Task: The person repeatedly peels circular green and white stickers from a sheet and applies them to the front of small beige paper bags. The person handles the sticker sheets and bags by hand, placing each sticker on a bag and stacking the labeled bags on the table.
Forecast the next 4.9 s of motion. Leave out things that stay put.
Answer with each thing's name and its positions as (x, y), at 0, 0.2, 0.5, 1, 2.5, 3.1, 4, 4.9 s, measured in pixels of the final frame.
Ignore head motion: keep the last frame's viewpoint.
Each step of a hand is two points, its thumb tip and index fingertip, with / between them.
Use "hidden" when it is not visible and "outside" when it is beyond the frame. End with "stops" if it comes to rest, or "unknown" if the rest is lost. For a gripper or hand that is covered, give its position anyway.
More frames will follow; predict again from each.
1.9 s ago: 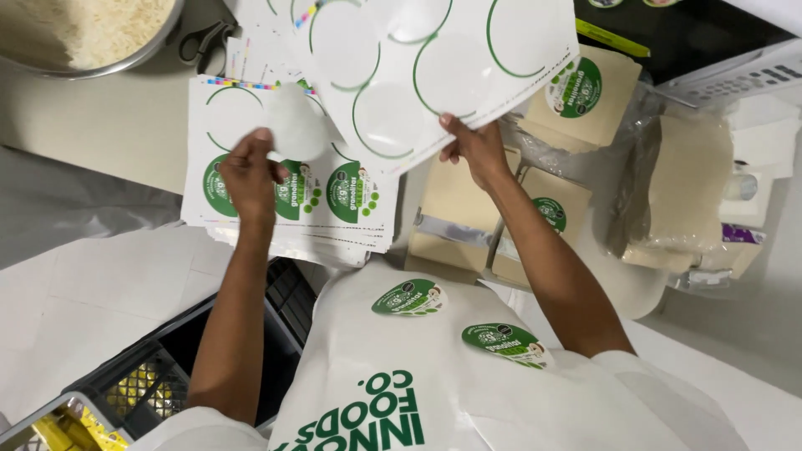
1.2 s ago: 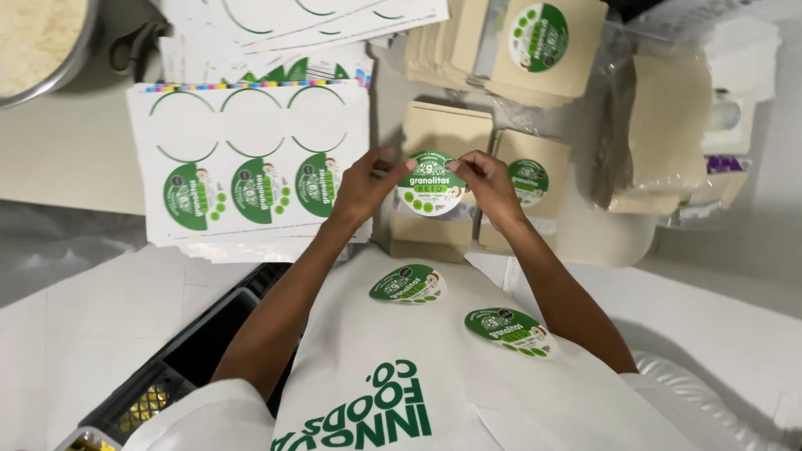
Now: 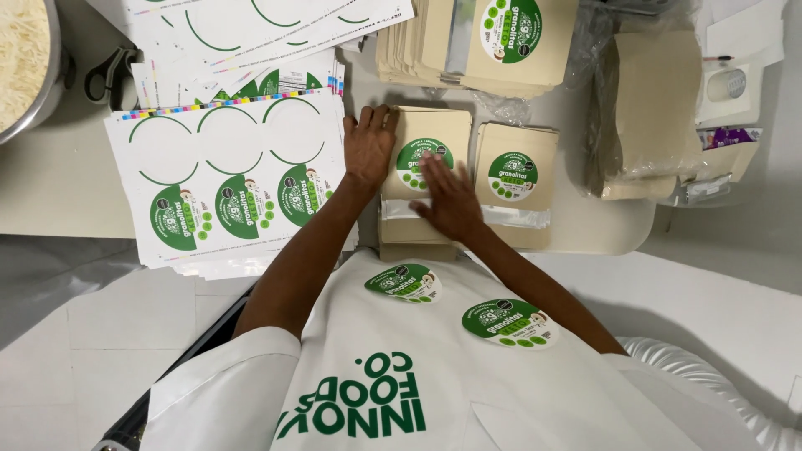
round green and white sticker: (425, 165) (430, 167) (495, 168) (493, 179) hidden hidden hidden hidden
round green and white sticker: (403, 283) (403, 283) (403, 283) (407, 257) (492, 164) (513, 174) (513, 174) hidden
round green and white sticker: (509, 323) (509, 323) (509, 323) (509, 323) (509, 323) (441, 202) (424, 160) (524, 162)
beige paper bag: (425, 175) (429, 182) (499, 176) (502, 188) hidden hidden hidden hidden
beige paper bag: hidden hidden (415, 168) (415, 168) (496, 172) (514, 184) (514, 184) hidden
beige paper bag: hidden hidden hidden hidden (410, 159) (410, 159) (410, 159) (520, 172)
left hand: (384, 134)/(395, 113) (402, 140)/(400, 126) (389, 198)/(380, 197) (356, 168)/(358, 176) (463, 239)/(452, 217) (437, 177)/(442, 169) (398, 146)/(392, 150) (342, 232)/(341, 191)
right hand: (406, 204)/(419, 160) (437, 189)/(485, 149) (524, 177)/(533, 171) (406, 238)/(405, 238) (522, 182)/(528, 175) (455, 186)/(454, 177) (448, 152)/(463, 147) (548, 180)/(556, 172)

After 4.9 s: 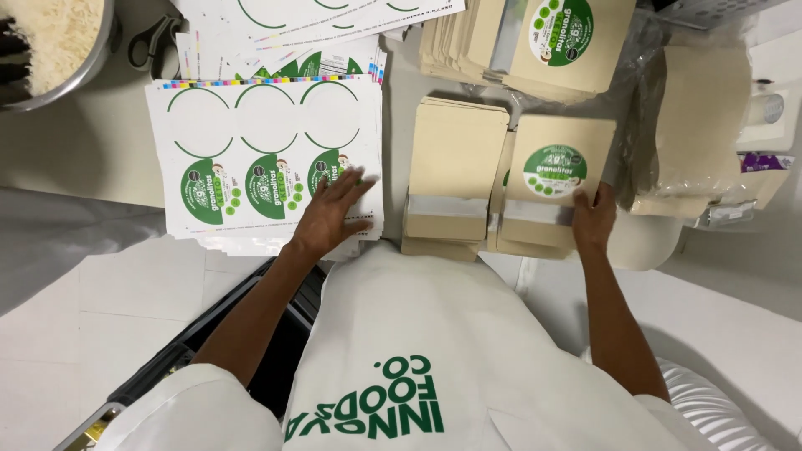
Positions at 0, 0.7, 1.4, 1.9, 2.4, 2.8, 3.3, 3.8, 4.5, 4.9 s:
white sticker sheet: (266, 157) (320, 170) (385, 160) (403, 143) (389, 128) (387, 146) (401, 47) (343, 43) (297, 40) (297, 40)
round green and white sticker: (331, 178) (389, 177) (526, 359) (517, 326) stops
round green and white sticker: (273, 185) (340, 194) (398, 182) (405, 173) (350, 151) (415, 290) stops
round green and white sticker: (211, 190) (277, 210) (341, 222) (346, 226) (357, 218) (349, 219) (296, 180) (238, 136) (417, 178) (455, 167)
left hand: (370, 224)/(374, 183) (397, 207)/(397, 197) (490, 394)/(514, 383) (412, 204)/(411, 189) (299, 177)/(308, 170) (372, 243)/(352, 212) (342, 197)/(344, 174) (191, 153)/(201, 136) (397, 173)/(364, 151) (439, 153)/(429, 156)
right hand: (577, 191)/(586, 185) (399, 203)/(395, 191) (429, 192)/(435, 170) (429, 195)/(429, 170) (471, 174)/(464, 163) (399, 191)/(402, 179) (368, 180)/(359, 150) (384, 107)/(395, 78) (438, 167)/(441, 172) (477, 158)/(482, 166)

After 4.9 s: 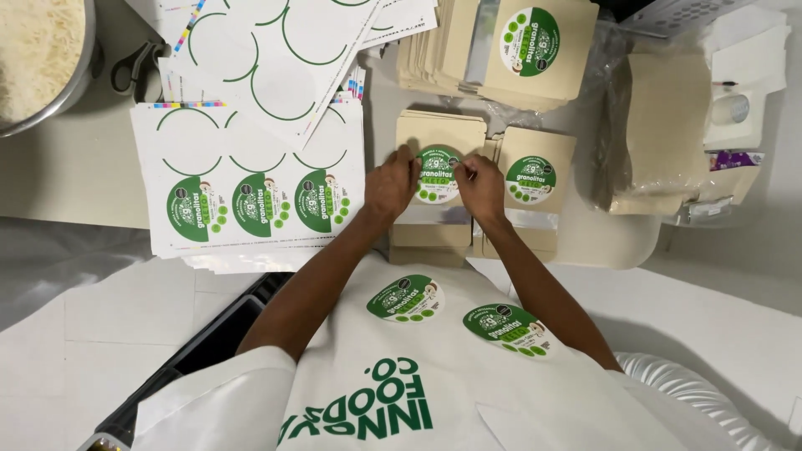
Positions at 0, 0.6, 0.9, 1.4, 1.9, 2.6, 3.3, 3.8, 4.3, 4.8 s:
round green and white sticker: (508, 330) (508, 330) (508, 330) (508, 330) (508, 330) (508, 330) (508, 330) (510, 330) (451, 214) (443, 167)
round green and white sticker: (405, 298) (405, 298) (405, 298) (405, 298) (411, 295) (441, 172) (441, 174) (531, 186) stops
round green and white sticker: (436, 174) (437, 171) (441, 178) (526, 182) (526, 182) (526, 182) (526, 182) hidden hidden hidden
beige paper bag: (436, 182) (436, 182) (438, 191) (528, 193) (528, 193) (528, 193) (528, 193) hidden hidden hidden
beige paper bag: hidden hidden hidden (440, 177) (440, 177) (440, 177) (441, 183) (529, 195) stops
left hand: (420, 162)/(410, 165) (399, 143)/(400, 120) (414, 146)/(407, 139) (381, 177)/(377, 175) (403, 179)/(400, 196) (422, 153)/(416, 159) (413, 130)/(415, 123) (521, 314)/(514, 311) (467, 188)/(468, 169) (420, 158)/(411, 164)
right hand: (457, 164)/(462, 172) (417, 185)/(412, 166) (466, 206)/(485, 175) (475, 200)/(471, 204) (430, 252)/(429, 271) (460, 156)/(465, 161) (453, 207)/(469, 179) (558, 200)/(564, 193) (471, 198)/(475, 194) (465, 163)/(468, 164)

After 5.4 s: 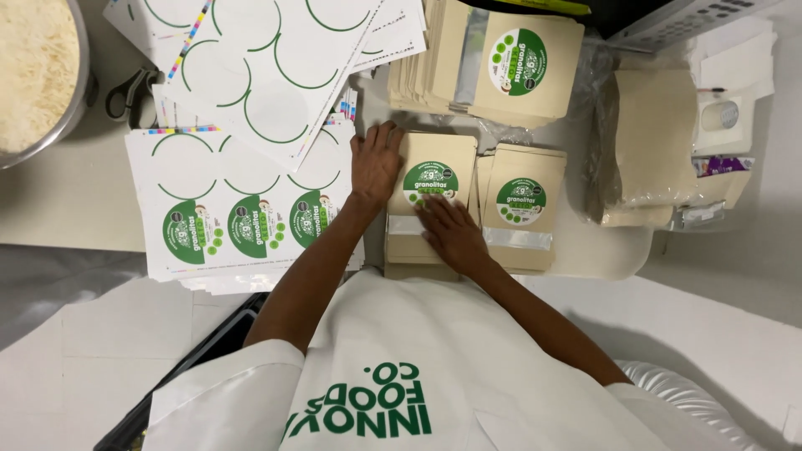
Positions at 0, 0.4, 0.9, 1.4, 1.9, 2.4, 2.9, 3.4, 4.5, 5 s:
white sticker sheet: (269, 75) (269, 75) (269, 75) (262, 14) (285, 47) stops
white sticker sheet: (244, 198) (244, 198) (244, 198) (244, 198) (244, 198) (243, 206) (290, 209) (287, 205) (374, 178) (376, 150)
round green and white sticker: (431, 187) (427, 190) (444, 181) (540, 172) (538, 178) stops
round green and white sticker: (312, 219) (312, 219) (312, 219) (312, 219) (312, 219) (309, 231) (355, 211) (352, 199) (492, 342) (492, 342)
round green and white sticker: (257, 225) (257, 225) (257, 225) (257, 225) (257, 225) (246, 238) (300, 234) (301, 227) (372, 193) (393, 321)
round green and white sticker: (193, 232) (193, 232) (193, 232) (193, 232) (193, 232) (186, 238) (246, 245) (247, 241) (323, 255) (335, 210)
beige paper bag: (430, 198) (426, 203) (441, 190) (537, 181) (537, 188) stops
left hand: (395, 155)/(402, 131) (385, 149)/(380, 131) (397, 148)/(397, 137) (299, 85)/(313, 60) (346, 269)/(357, 211) (336, 283)/(334, 271) (374, 234)/(368, 216) (352, 213)/(357, 206) (361, 216)/(366, 213) (371, 345)/(386, 326)
right hand: (423, 231)/(415, 206) (453, 214)/(470, 183) (471, 195)/(476, 195) (560, 198)/(577, 193) (464, 195)/(463, 188) (420, 217)/(419, 212) (369, 232)/(367, 223) (372, 223)/(391, 199) (403, 220)/(399, 205) (418, 193)/(415, 181)

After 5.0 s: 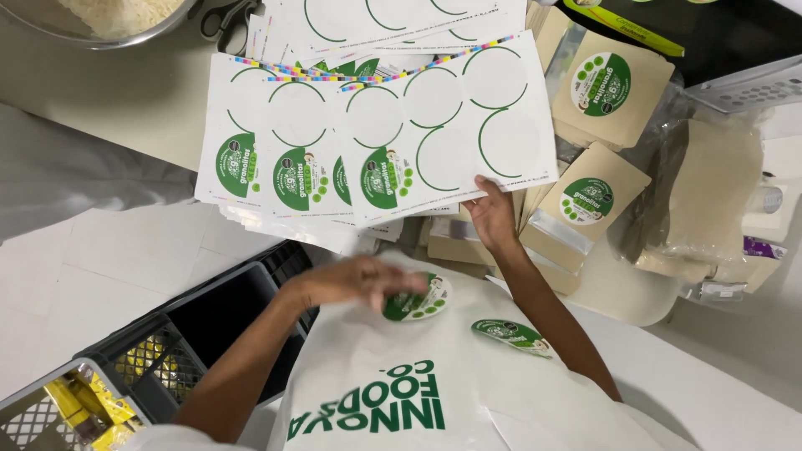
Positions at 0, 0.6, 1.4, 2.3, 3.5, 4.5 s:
white sticker sheet: (445, 129) (451, 85) (416, 23) stops
round green and white sticker: (416, 297) (407, 284) (407, 284) (407, 284) (420, 281) (490, 195)
round green and white sticker: (386, 178) (398, 147) (439, 146) (490, 189) (577, 205) (580, 216)
beige paper bag: (461, 232) (461, 232) (461, 232) (461, 232) (587, 208) (583, 223)
left hand: (419, 296)/(428, 288) (401, 179)/(401, 166) (423, 176)/(426, 142) (463, 178)/(459, 178) (464, 264)/(443, 268) (471, 180)/(465, 181)
right hand: (477, 178)/(476, 167) (417, 173)/(415, 151) (459, 138)/(461, 145) (506, 194)/(507, 199) (592, 236)/(601, 235) (505, 187)/(505, 191)

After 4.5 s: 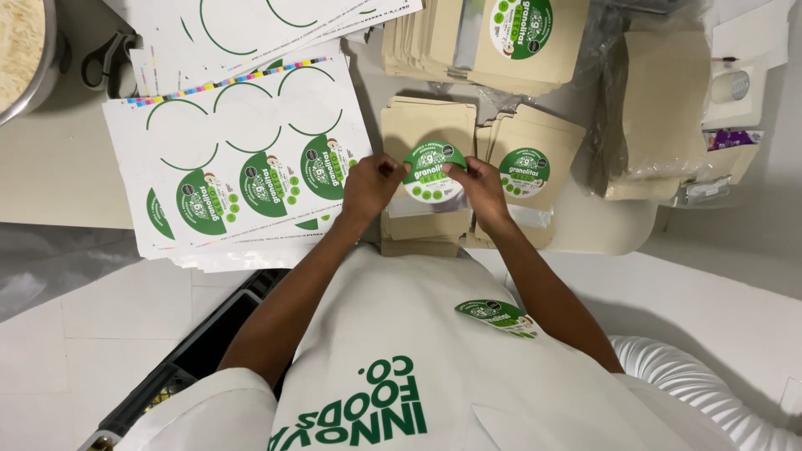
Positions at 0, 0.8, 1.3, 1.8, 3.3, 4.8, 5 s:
white sticker sheet: (254, 150) (254, 150) (254, 150) (254, 150) (254, 150) (364, 157) (375, 157)
round green and white sticker: (497, 317) (497, 317) (498, 318) (443, 193) (499, 162) (512, 183) (512, 183)
round green and white sticker: (434, 173) (427, 163) (526, 173) (531, 172) hidden hidden hidden
round green and white sticker: (269, 184) (269, 184) (269, 184) (269, 184) (269, 184) (369, 188) (375, 193)
beige paper bag: (427, 172) (430, 173) (524, 184) (532, 182) hidden hidden hidden
beige paper bag: hidden hidden (429, 163) (429, 163) (499, 173) (512, 195) (512, 195)
left hand: (404, 167)/(399, 169) (388, 135)/(382, 116) (502, 306)/(493, 299) (446, 168)/(437, 130) (379, 194)/(371, 138) (419, 244)/(410, 217) (392, 214)/(392, 200)
right hand: (438, 167)/(441, 170) (460, 152)/(477, 155) (558, 182)/(561, 182) (464, 181)/(468, 181) (531, 177)/(537, 175) (409, 192)/(410, 183) (403, 207)/(398, 189)

